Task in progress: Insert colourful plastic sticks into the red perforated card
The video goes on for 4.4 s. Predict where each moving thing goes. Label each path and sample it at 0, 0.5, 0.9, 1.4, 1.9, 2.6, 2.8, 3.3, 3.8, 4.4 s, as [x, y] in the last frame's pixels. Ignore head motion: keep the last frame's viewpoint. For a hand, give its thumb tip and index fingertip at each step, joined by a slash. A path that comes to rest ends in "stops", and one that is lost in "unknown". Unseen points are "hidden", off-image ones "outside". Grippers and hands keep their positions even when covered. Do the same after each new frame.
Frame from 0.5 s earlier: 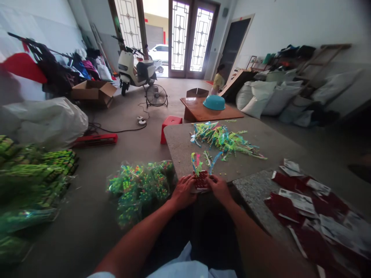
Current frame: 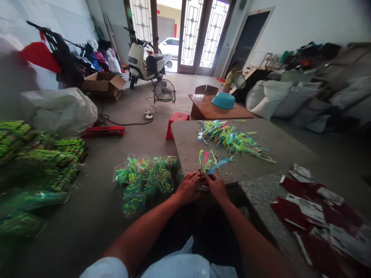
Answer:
red perforated card: [203, 181] [203, 181] [204, 180] [209, 176] [209, 176] [205, 180] [204, 181] [205, 179] [207, 177] [209, 174]
blue plastic stick: [218, 165] [212, 168] [204, 168] [201, 164] [200, 166] [203, 166] [202, 166] [202, 164] hidden hidden
green plastic stick: [213, 157] [213, 157] [213, 157] [213, 154] [212, 154] [209, 169] [208, 169] [206, 168] [206, 168] [199, 167]
right hand: [203, 175]/[203, 176] [204, 176]/[204, 179] [203, 177]/[202, 178] [216, 163]/[215, 165] [216, 167]/[216, 170] [205, 178]/[204, 179] [204, 180]/[204, 180] stops

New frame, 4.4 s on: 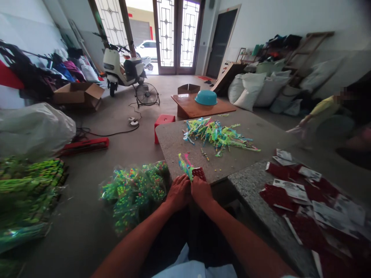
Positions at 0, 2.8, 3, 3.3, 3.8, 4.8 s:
pink plastic stick: hidden hidden hidden [225, 164] [208, 175] [209, 173]

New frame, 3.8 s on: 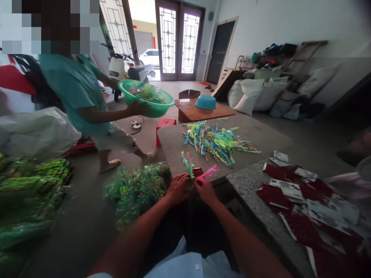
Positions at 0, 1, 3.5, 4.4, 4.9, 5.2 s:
pink plastic stick: [207, 174] [208, 171] [189, 164] stops
blue plastic stick: hidden hidden hidden [217, 159] [210, 157] [205, 157]
right hand: [194, 182]/[194, 184] [194, 181]/[194, 183] [224, 152]/[225, 156] [207, 168]/[209, 172] [201, 170]/[201, 170] [195, 170]/[197, 171]

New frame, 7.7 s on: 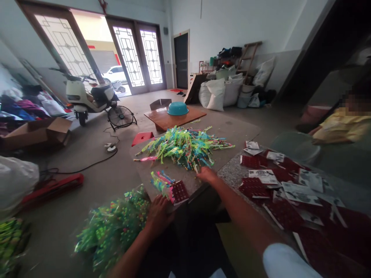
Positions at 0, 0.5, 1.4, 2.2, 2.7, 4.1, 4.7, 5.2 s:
green plastic stick: hidden hidden [180, 164] [178, 165] [173, 169] [170, 175] stops
right hand: [196, 176]/[200, 175] [200, 167]/[196, 166] [179, 178]/[178, 178] [179, 177]/[177, 178] [177, 181]/[178, 180] [198, 162]/[198, 163] [188, 181]/[188, 184] unknown

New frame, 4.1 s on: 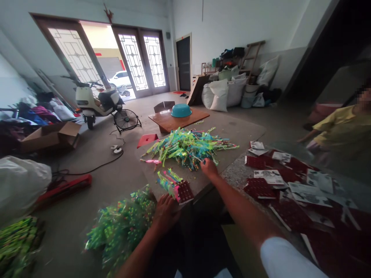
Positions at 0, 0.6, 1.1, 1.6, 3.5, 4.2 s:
blue plastic stick: hidden hidden hidden [191, 164] [177, 177] [177, 177]
right hand: [202, 162]/[202, 163] [192, 181]/[193, 184] unknown

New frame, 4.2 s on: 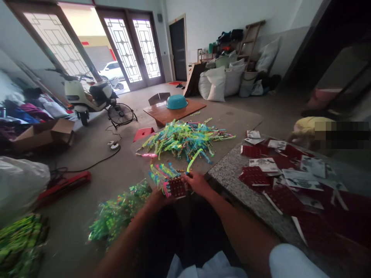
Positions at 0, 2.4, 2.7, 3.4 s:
yellow-green plastic stick: [192, 161] [173, 168] stops
right hand: [182, 177]/[183, 181] [173, 182]/[174, 182] [179, 179]/[179, 181] [187, 159]/[188, 164]

